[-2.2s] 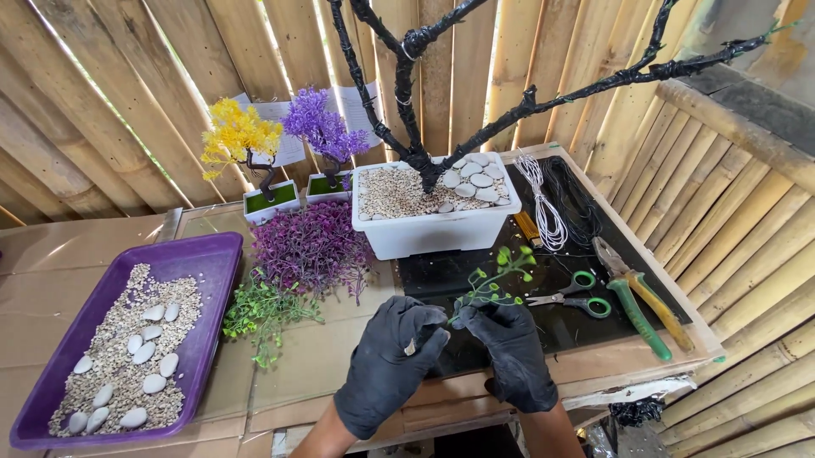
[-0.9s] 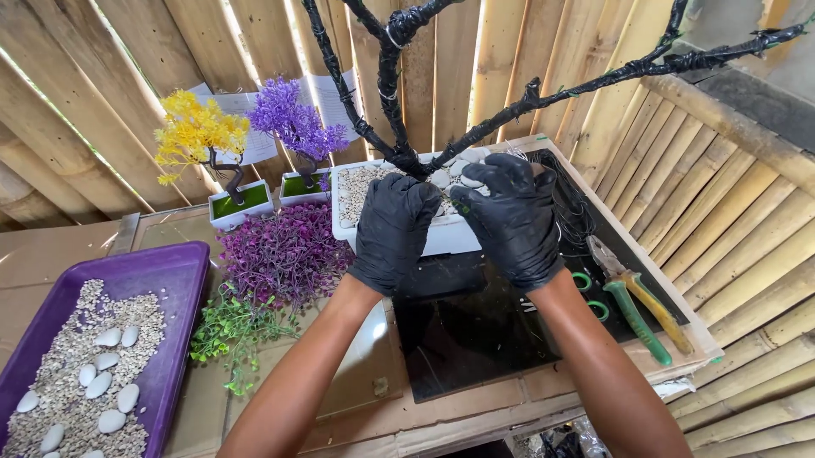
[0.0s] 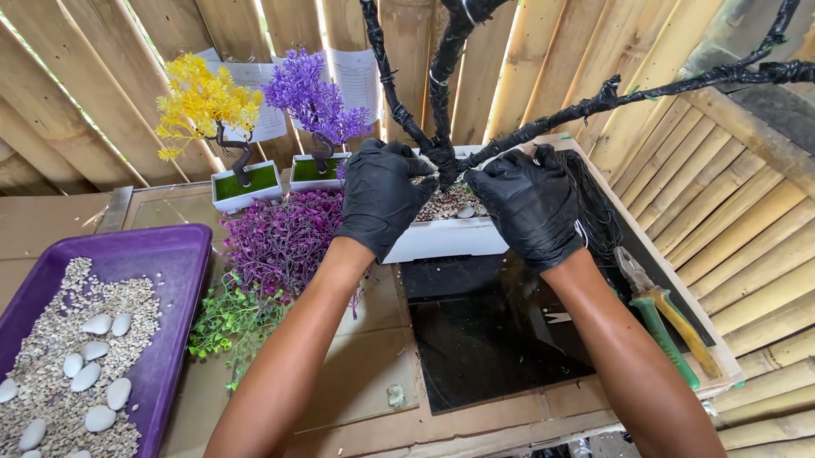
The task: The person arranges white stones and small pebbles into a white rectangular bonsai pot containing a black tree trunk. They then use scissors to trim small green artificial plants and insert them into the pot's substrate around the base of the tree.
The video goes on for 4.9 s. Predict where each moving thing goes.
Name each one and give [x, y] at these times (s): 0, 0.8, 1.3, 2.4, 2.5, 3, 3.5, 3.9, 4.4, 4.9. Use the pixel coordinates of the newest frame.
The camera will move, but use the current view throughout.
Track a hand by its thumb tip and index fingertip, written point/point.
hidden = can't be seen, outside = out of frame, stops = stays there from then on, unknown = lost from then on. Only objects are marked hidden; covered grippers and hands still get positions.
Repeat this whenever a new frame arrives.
right hand: [479, 182]/[482, 178] [476, 179]/[473, 177] [470, 182]/[477, 178] [455, 187]/[469, 178] [455, 193]/[470, 181] [449, 202]/[466, 200] [467, 193]/[479, 194] [457, 191]/[470, 186] [475, 191]/[479, 191] [463, 196]/[466, 185]

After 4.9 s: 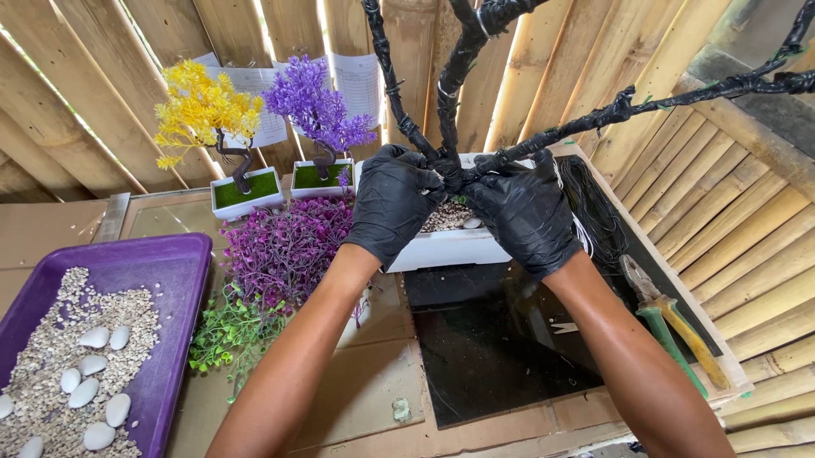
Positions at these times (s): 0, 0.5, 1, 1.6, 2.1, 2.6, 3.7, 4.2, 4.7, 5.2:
green artificial leafy sprig: [460, 200] [496, 190] [520, 186] [505, 172] [514, 166] [508, 184] [492, 183] stops
left hand: [440, 191]/[441, 185] [437, 190]/[439, 179] [434, 187]/[433, 174] [454, 224]/[460, 212] [478, 221]/[472, 199] [408, 283]/[406, 270] [300, 399]/[300, 381] [294, 395]/[297, 378] stops
right hand: [469, 206]/[473, 194] [527, 192]/[521, 173] [511, 220]/[499, 198] [505, 206]/[488, 190] [512, 210]/[494, 188] [490, 281]/[486, 261] [499, 191]/[497, 167] [489, 191]/[480, 179] [489, 185]/[483, 177] [479, 185]/[483, 172]

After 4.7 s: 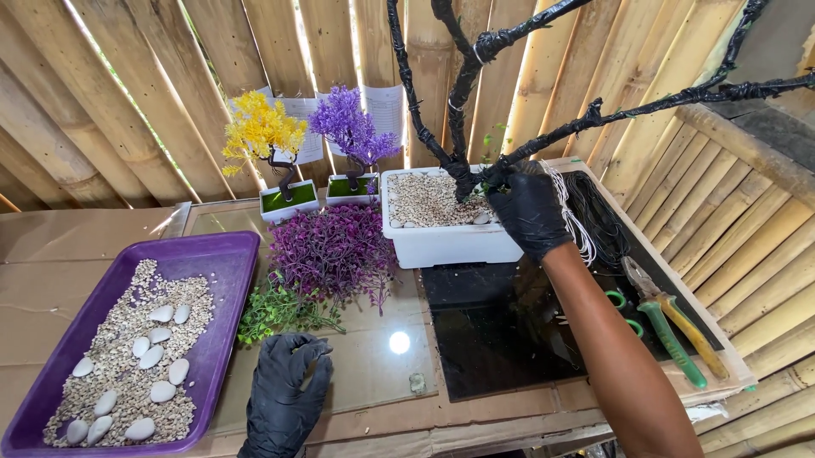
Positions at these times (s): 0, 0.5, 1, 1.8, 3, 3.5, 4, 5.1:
green artificial leafy sprig: [492, 186] [494, 187] [494, 188] [496, 188] [513, 195] stops
branching green artificial sprigs: [294, 312] [294, 312] [294, 312] [294, 312] [294, 312] [294, 312] [308, 303] [415, 262]
left hand: [325, 362]/[326, 349] [323, 360]/[324, 348] [323, 362]/[326, 350] [324, 362]/[326, 349] [317, 361]/[316, 343] [299, 363]/[298, 360] [270, 298]/[265, 285] [389, 299]/[382, 272]
right hand: [495, 187]/[489, 181] [486, 188]/[489, 176] [488, 189]/[485, 177] [488, 191]/[488, 180] [553, 196]/[545, 186] [368, 330]/[382, 326] [385, 309]/[377, 299] [421, 269]/[430, 266]

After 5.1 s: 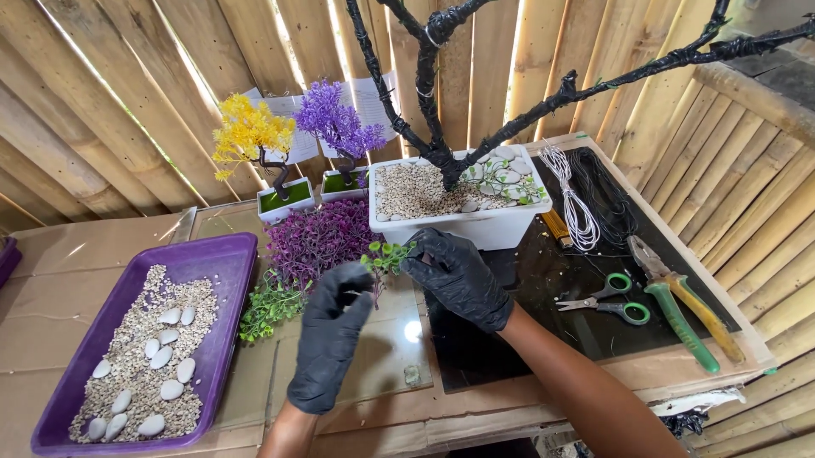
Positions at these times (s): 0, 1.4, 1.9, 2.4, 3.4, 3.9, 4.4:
branching green artificial sprigs: [388, 258] [360, 327] [397, 307] [434, 324] stops
green artificial leafy sprig: [267, 309] [267, 309] [267, 309] [267, 309] [267, 309] [267, 309] [290, 325]
left hand: [370, 295]/[363, 268] [321, 345]/[316, 322] [293, 336]/[293, 334] [332, 328]/[334, 326] [354, 377]/[358, 351] [286, 345]/[271, 342] [288, 353]/[274, 333]
right hand: [401, 263]/[409, 260] [390, 319]/[382, 315] [431, 303]/[423, 298] [405, 290]/[378, 249] [376, 345]/[363, 338] [348, 380]/[333, 329] [359, 363]/[374, 331]

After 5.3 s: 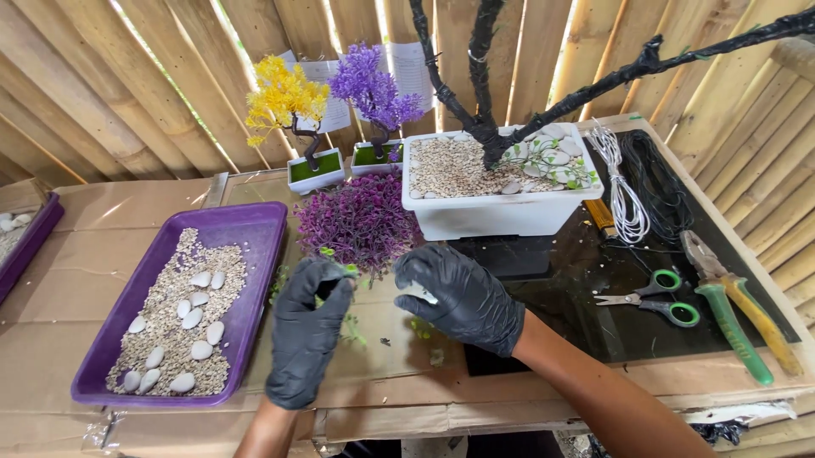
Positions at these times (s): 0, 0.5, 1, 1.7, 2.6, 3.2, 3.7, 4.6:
green artificial leafy sprig: [283, 288] [301, 292] stops
small green artificial sprig: [339, 267] [437, 231] [453, 157] [498, 159] stops
left hand: [351, 281]/[348, 274] [454, 232]/[443, 214] [474, 170]/[470, 166] [491, 160]/[488, 150] [497, 157]/[488, 143] [499, 162]/[492, 149] [498, 162]/[483, 162] [497, 166]/[480, 150]
right hand: [396, 300]/[403, 285] [440, 238]/[447, 228] [512, 175]/[511, 164] [524, 167]/[535, 158] [517, 174]/[533, 154] [511, 179]/[529, 159] [514, 172]/[527, 159] [519, 171]/[527, 161]

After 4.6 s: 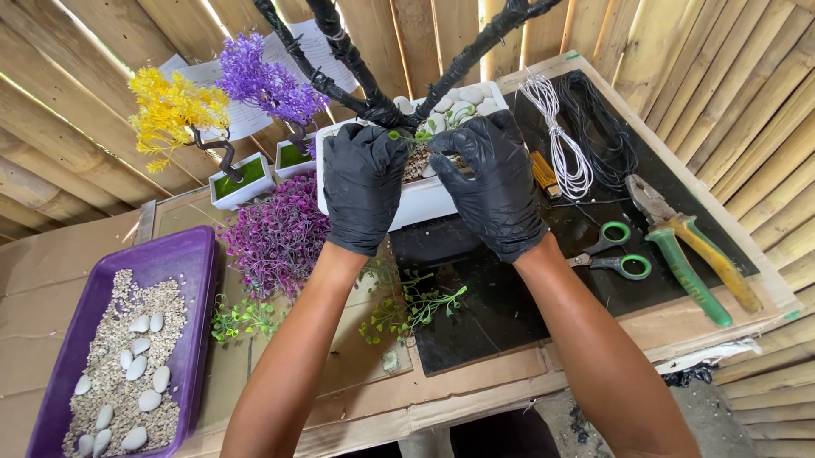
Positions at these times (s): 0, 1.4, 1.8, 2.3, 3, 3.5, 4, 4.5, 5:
small green artificial sprig: [409, 135] [413, 126] [405, 119] [400, 136] [394, 157] [399, 153] [409, 152] [407, 152] [406, 158]
left hand: [414, 147]/[393, 132] [381, 155]/[385, 142] [380, 157]/[376, 127] [392, 164]/[388, 130] [399, 171]/[393, 132] [399, 169]/[396, 136] [395, 167]/[393, 131] stops
right hand: [427, 153]/[432, 141] [426, 148]/[436, 143] [393, 141]/[414, 134] [400, 130]/[406, 128] [405, 120]/[392, 123] [405, 121]/[404, 120] [407, 123]/[419, 123] [407, 122]/[406, 121] [409, 125]/[406, 121]

